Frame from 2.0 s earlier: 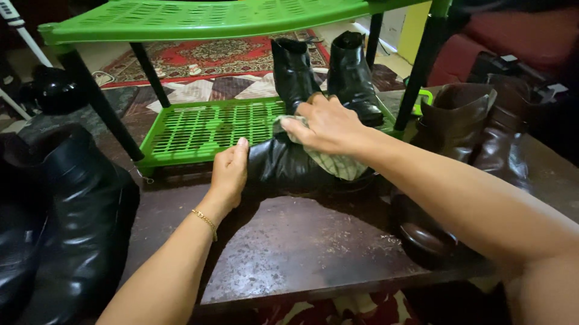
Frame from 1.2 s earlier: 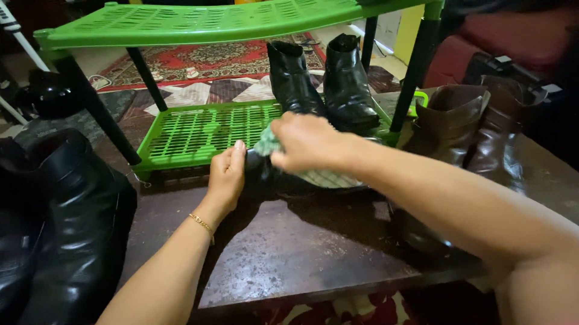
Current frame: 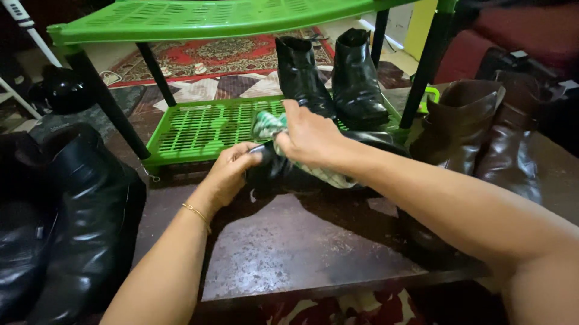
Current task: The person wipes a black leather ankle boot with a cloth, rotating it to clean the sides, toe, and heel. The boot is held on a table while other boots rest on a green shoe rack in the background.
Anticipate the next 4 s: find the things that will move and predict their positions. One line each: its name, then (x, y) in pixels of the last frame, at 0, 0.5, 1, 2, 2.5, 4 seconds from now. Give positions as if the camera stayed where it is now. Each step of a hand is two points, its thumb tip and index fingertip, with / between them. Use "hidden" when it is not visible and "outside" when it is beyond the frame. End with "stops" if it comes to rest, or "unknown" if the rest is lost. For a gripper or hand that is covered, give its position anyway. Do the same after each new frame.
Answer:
black leather ankle boot with buckle: (303, 173) (306, 172) (308, 174) (310, 169) (338, 165) (333, 157)
green and white checked cloth: (303, 158) (310, 156) (285, 162) (316, 145) (315, 177) (302, 184)
left hand: (264, 155)/(267, 147) (273, 183)/(266, 164) (271, 179)/(265, 162) (276, 170)/(273, 141) (251, 143)/(268, 150) (223, 133)/(274, 144)
right hand: (284, 136)/(289, 112) (287, 130)/(279, 105) (269, 147)/(276, 141) (293, 93)/(303, 104) (274, 163)/(290, 157) (286, 210)/(269, 161)

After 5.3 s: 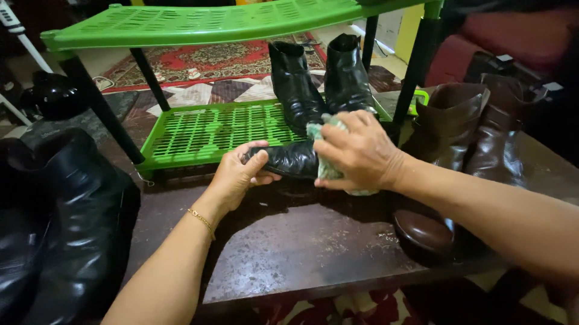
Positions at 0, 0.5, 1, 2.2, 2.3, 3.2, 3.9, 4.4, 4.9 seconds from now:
black leather ankle boot with buckle: (309, 161) (311, 158) (311, 155) (301, 148) (302, 148) (303, 147) (299, 149) (302, 153) (305, 145)
green and white checked cloth: (333, 158) (343, 159) (344, 164) (334, 156) (334, 156) (349, 160) (353, 161) (368, 166) (380, 160)
left hand: (263, 152)/(264, 142) (263, 150)/(264, 142) (248, 141)/(256, 141) (244, 133)/(220, 131) (244, 133)/(221, 132) (242, 134)/(222, 134) (240, 137)/(227, 124) (231, 143)/(233, 130) (256, 147)/(245, 141)
right hand: (312, 181)/(313, 141) (321, 165)/(331, 119) (310, 143)/(323, 118) (320, 138)/(323, 109) (319, 136)/(326, 106) (356, 130)/(365, 112) (370, 114)/(361, 138) (380, 124)/(378, 135) (394, 114)/(393, 124)

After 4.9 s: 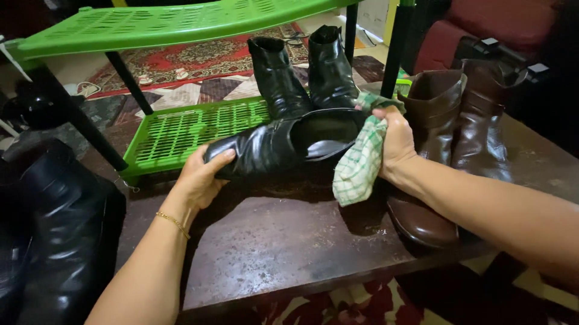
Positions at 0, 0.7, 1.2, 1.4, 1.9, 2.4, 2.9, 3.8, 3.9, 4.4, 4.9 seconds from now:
black leather ankle boot with buckle: (285, 144) (280, 150) (279, 162) (279, 164) (278, 160) (270, 159) (269, 162) (276, 156) (275, 157) (267, 158) (267, 159)
green and white checked cloth: (361, 155) (375, 162) (358, 170) (349, 172) (358, 174) (321, 167) (320, 168) (324, 160) (323, 159) (301, 158) (297, 153)
left hand: (236, 149)/(225, 143) (228, 152)/(214, 123) (236, 159)/(222, 129) (235, 153)/(226, 131) (228, 144)/(218, 131) (214, 137)/(220, 134) (217, 140)/(223, 140) (213, 139)/(216, 141) stops
right hand: (372, 108)/(372, 118) (350, 99)/(345, 119) (338, 103)/(339, 120) (317, 107)/(325, 103) (326, 132)/(318, 126) (275, 106)/(283, 129) (263, 145)/(269, 141) (285, 149)/(290, 146) (289, 140)/(306, 146) (279, 178)/(263, 167) (286, 167)/(276, 152)

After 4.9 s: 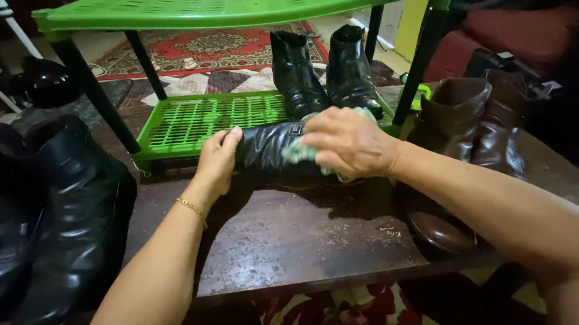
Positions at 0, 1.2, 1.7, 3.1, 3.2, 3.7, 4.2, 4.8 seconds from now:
black leather ankle boot with buckle: (285, 151) (294, 152) (284, 156) (297, 151) (299, 150) (296, 155) (300, 150) (297, 160)
green and white checked cloth: (326, 144) (322, 138) (323, 143) (348, 156) (349, 151) (332, 154) (346, 151) (299, 162)
right hand: (315, 158)/(303, 142) (313, 154)/(306, 130) (303, 180)/(289, 153) (316, 139)/(332, 126) (324, 104)/(339, 108) (278, 117)/(293, 106) (328, 117)/(335, 127) (259, 133)/(253, 112)

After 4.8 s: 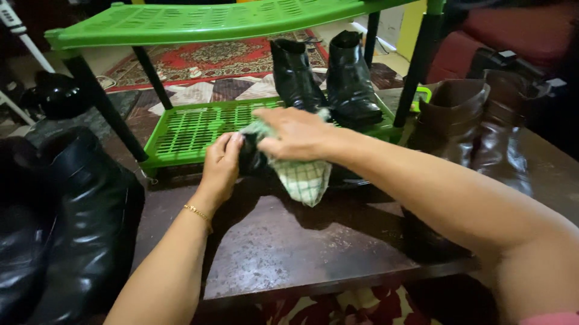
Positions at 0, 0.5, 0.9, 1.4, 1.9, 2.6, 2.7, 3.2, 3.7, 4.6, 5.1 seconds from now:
black leather ankle boot with buckle: (299, 164) (302, 162) (311, 159) (310, 158) (307, 160) (308, 162) (308, 162) (314, 164) (301, 162) (310, 156) (310, 153)
green and white checked cloth: (300, 167) (308, 171) (305, 173) (318, 181) (307, 169) (306, 176) (308, 176) (309, 144) (325, 159) (365, 161) (376, 166)
left hand: (240, 137)/(248, 138) (243, 137)/(253, 142) (244, 135)/(253, 146) (243, 138)/(250, 152) (244, 138)/(252, 149) (242, 139)/(250, 152) (242, 138)/(251, 151) (244, 139)/(253, 145) (243, 139)/(253, 141) (244, 138)/(254, 144) (243, 138)/(253, 150)
right hand: (260, 139)/(255, 119) (267, 149)/(282, 121) (283, 165)/(285, 139) (292, 186)/(290, 166) (285, 138)/(312, 127) (278, 151)/(292, 135) (281, 154)/(289, 139) (297, 110)/(310, 105) (299, 130)/(301, 132) (338, 133)/(332, 134) (360, 139)/(347, 123)

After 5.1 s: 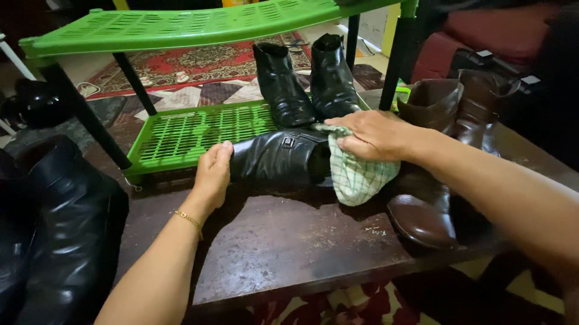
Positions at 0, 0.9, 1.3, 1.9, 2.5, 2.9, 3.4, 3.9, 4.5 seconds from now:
black leather ankle boot with buckle: (294, 158) (293, 162) (290, 160) (289, 165) (284, 161) (289, 153) (294, 150) (294, 154) (280, 158)
green and white checked cloth: (358, 170) (352, 159) (353, 153) (348, 150) (330, 139) (324, 166) (340, 145) (338, 157) (314, 165)
left hand: (227, 146)/(237, 157) (227, 146)/(234, 157) (217, 140)/(226, 121) (238, 150)/(236, 140) (224, 151)/(231, 148) (231, 140)/(230, 147) stops
right hand: (342, 143)/(329, 128) (338, 150)/(349, 133) (340, 143)/(343, 138) (330, 146)/(339, 132) (332, 98)/(332, 103) (304, 133)/(316, 120) (340, 110)/(349, 107) (341, 123)/(346, 121) (279, 154)/(264, 120)

